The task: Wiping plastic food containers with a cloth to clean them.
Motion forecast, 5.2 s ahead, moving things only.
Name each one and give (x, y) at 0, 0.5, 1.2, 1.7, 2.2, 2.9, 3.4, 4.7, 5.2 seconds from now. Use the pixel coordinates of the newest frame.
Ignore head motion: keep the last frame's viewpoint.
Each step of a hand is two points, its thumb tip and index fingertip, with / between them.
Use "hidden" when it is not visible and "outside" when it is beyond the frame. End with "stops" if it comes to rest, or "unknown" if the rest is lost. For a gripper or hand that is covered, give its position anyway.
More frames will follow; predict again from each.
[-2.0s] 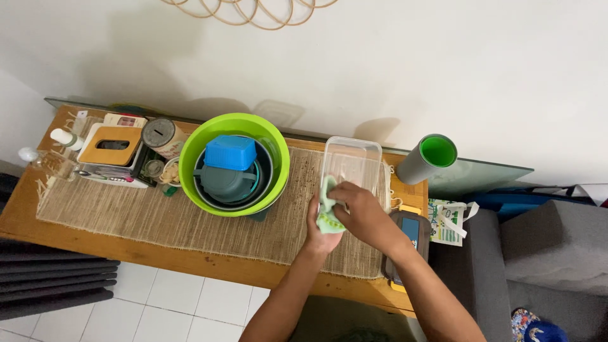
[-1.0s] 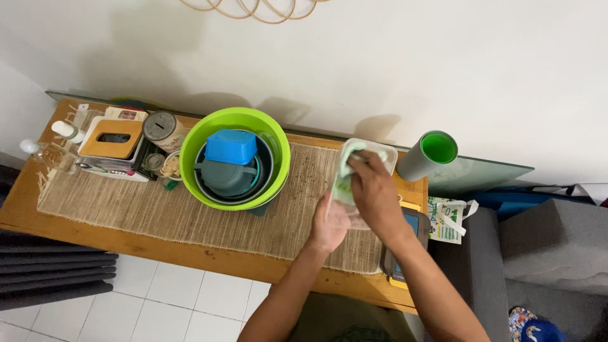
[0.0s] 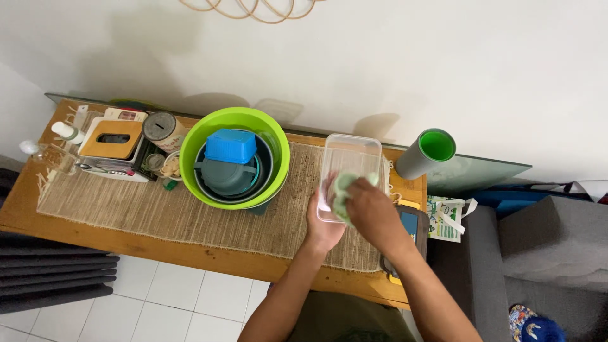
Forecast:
clear rectangular plastic container: (350, 179) (357, 183) (359, 186) (350, 178) (354, 180) (339, 170) (371, 178) (356, 166) (356, 148)
light green cloth: (347, 193) (356, 172) (350, 178) (327, 201) (361, 176) (391, 234) (396, 223) (385, 210) (376, 193)
gray lid with yellow clips: (409, 235) (409, 235) (409, 235) (409, 235) (409, 235) (409, 235) (409, 235) (364, 167) (359, 149)
left hand: (315, 187)/(339, 177) (319, 191)/(346, 178) (322, 191)/(348, 194) (316, 196)/(335, 187) (319, 188)/(343, 176) (305, 181)/(324, 163) (342, 182)/(339, 161) (332, 181)/(326, 163) (329, 160)/(325, 143)
right hand: (347, 201)/(343, 199) (360, 174)/(354, 165) (356, 177)/(349, 170) (332, 198)/(318, 191) (364, 180)/(359, 183) (398, 200)/(378, 203) (388, 194)/(387, 188) (383, 181)/(378, 170) (379, 166)/(374, 154)

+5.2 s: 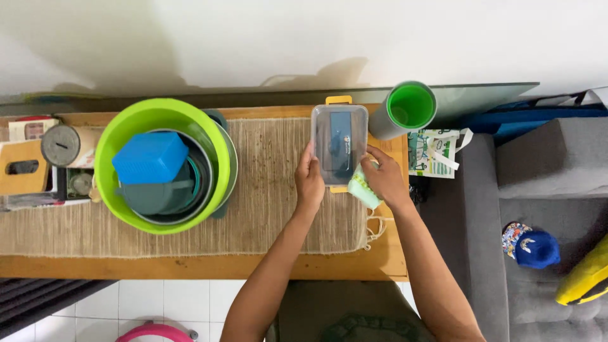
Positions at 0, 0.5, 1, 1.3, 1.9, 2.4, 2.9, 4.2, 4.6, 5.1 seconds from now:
clear rectangular plastic container: (339, 143) (334, 150) (339, 153) (390, 156) stops
light green cloth: (363, 187) (362, 190) (367, 208) (368, 203) (349, 190) (348, 197) (345, 189) (382, 203) (385, 172) (370, 164)
gray lid with yellow clips: (339, 145) (335, 153) (338, 153) (389, 155) (389, 155) (389, 155) (389, 155) (389, 155) (389, 155) hidden
blue square plastic container: (150, 158) (150, 158) (150, 158) (150, 158) (150, 158) (150, 158) (318, 144) (360, 176) (359, 177) (350, 175)
left hand: (314, 158)/(309, 141) (313, 163)/(310, 145) (318, 159)/(308, 139) (327, 171)/(325, 159) (348, 175)/(345, 171) (329, 163)/(325, 151) (300, 150)/(281, 129) (340, 190)/(326, 161) (349, 194)/(326, 165) (325, 184)/(321, 165)
right hand: (364, 160)/(358, 148) (362, 162)/(356, 153) (366, 179)/(364, 173) (371, 175)/(367, 179) (360, 183)/(359, 173) (360, 194)/(344, 174) (344, 167)/(339, 144) (395, 192)/(405, 166) (376, 192)/(380, 184) (367, 185)/(364, 173)

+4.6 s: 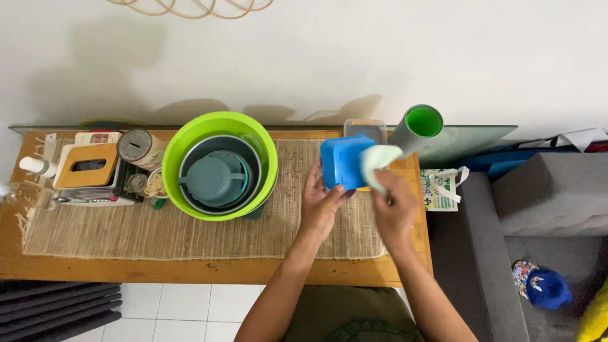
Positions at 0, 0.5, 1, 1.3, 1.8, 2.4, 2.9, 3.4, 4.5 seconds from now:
light green cloth: (378, 163) (363, 156) (363, 150) (359, 148) (360, 145) (357, 151) (358, 157) (360, 151) (351, 162)
blue square plastic container: (346, 162) (338, 163) (339, 162) (342, 166) (341, 167) (332, 169) (337, 172) (335, 171) (333, 165)
left hand: (343, 187)/(319, 159) (319, 178)/(315, 159) (320, 179)/(317, 159) (327, 182)/(323, 162) (325, 182)/(321, 164) (315, 184)/(308, 164) (319, 186)/(312, 167) (318, 183)/(312, 165) (316, 181)/(312, 164)
right hand: (370, 184)/(373, 176) (361, 177)/(357, 164) (359, 174)/(353, 157) (352, 171)/(350, 151) (358, 169)/(352, 154) (349, 177)/(347, 156) (355, 173)/(357, 152) (359, 164)/(356, 148) (351, 183)/(340, 170)

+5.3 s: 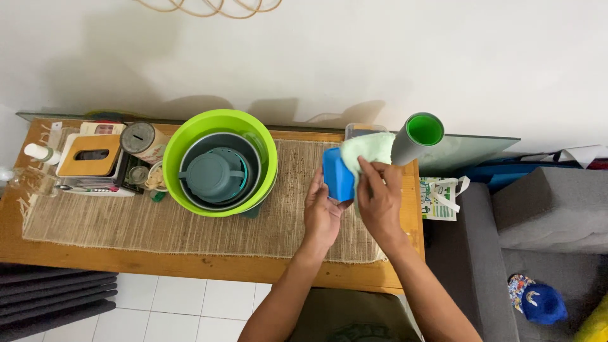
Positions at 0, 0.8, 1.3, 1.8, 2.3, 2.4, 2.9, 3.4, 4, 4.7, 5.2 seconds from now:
light green cloth: (364, 152) (350, 162) (354, 155) (352, 156) (353, 157) (362, 151) (362, 154) (368, 155) (372, 156) (361, 161) (355, 167)
blue square plastic container: (339, 173) (350, 158) (351, 167) (350, 167) (336, 181) (338, 173) (338, 175) (340, 175) (342, 174) (345, 185) (342, 191)
left hand: (323, 184)/(321, 166) (329, 179)/(327, 162) (331, 180)/(328, 164) (328, 178)/(324, 162) (326, 182)/(324, 164) (326, 184)/(323, 166) (325, 187)/(321, 168) (327, 188)/(324, 171) (327, 186)/(322, 167) (330, 186)/(334, 170) (326, 182)/(334, 181)
right hand: (366, 172)/(360, 156) (350, 182)/(338, 167) (349, 177)/(340, 163) (348, 176)/(338, 162) (350, 178)/(341, 162) (360, 170)/(354, 151) (362, 173)/(356, 157) (366, 172)/(359, 154) (369, 177)/(365, 157) (372, 180)/(354, 166) (361, 187)/(343, 172)

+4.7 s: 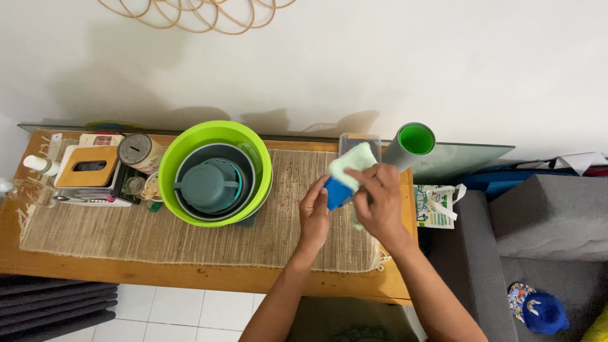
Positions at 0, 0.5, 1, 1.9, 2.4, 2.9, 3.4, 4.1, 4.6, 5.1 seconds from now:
light green cloth: (352, 166) (347, 171) (355, 173) (356, 187) (353, 187) (351, 189) (348, 189) (361, 188) (358, 189) (352, 190)
blue square plastic container: (339, 190) (335, 195) (334, 190) (333, 193) (332, 194) (331, 199) (330, 200) (339, 194) (338, 195) (333, 196)
left hand: (324, 191)/(329, 175) (320, 187)/(328, 186) (326, 185)/(330, 177) (322, 184)/(325, 182) (324, 185)/(327, 183) (333, 189)/(335, 188) (337, 190)/(339, 190) (325, 185)/(328, 185) (330, 186)/(332, 184) (332, 187)/(334, 186)
right hand: (364, 185)/(346, 171) (352, 191)/(334, 177) (359, 190)/(349, 171) (358, 182)/(355, 176) (355, 185)/(352, 180) (351, 193)/(349, 186) (349, 193)/(346, 187) (369, 182)/(365, 177) (369, 182)/(362, 180) (356, 186)/(353, 183)

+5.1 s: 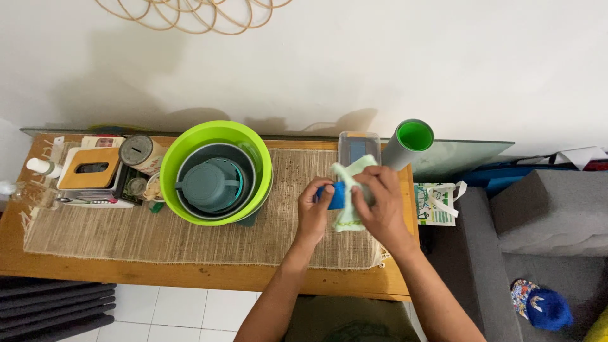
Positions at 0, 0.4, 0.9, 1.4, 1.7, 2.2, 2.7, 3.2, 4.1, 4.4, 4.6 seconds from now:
light green cloth: (351, 188) (348, 185) (355, 184) (360, 182) (354, 185) (347, 184) (347, 183) (346, 181) (368, 185) (347, 182) (363, 183)
left hand: (332, 185)/(334, 185) (336, 186)/(338, 186) (330, 186)/(333, 186) (325, 185)/(328, 184) (329, 187)/(331, 186) (333, 187)/(335, 187) (331, 189)/(333, 188) (331, 188)/(334, 188) (318, 184)/(323, 183) (332, 186)/(334, 185) (320, 183)/(323, 182)
right hand: (356, 185)/(353, 182) (351, 187)/(348, 183) (359, 186)/(356, 180) (364, 183)/(362, 179) (358, 188)/(354, 182) (349, 190)/(347, 185) (347, 192)/(345, 184) (346, 193)/(343, 188) (378, 176)/(376, 170) (349, 189)/(346, 184) (371, 177)/(370, 170)

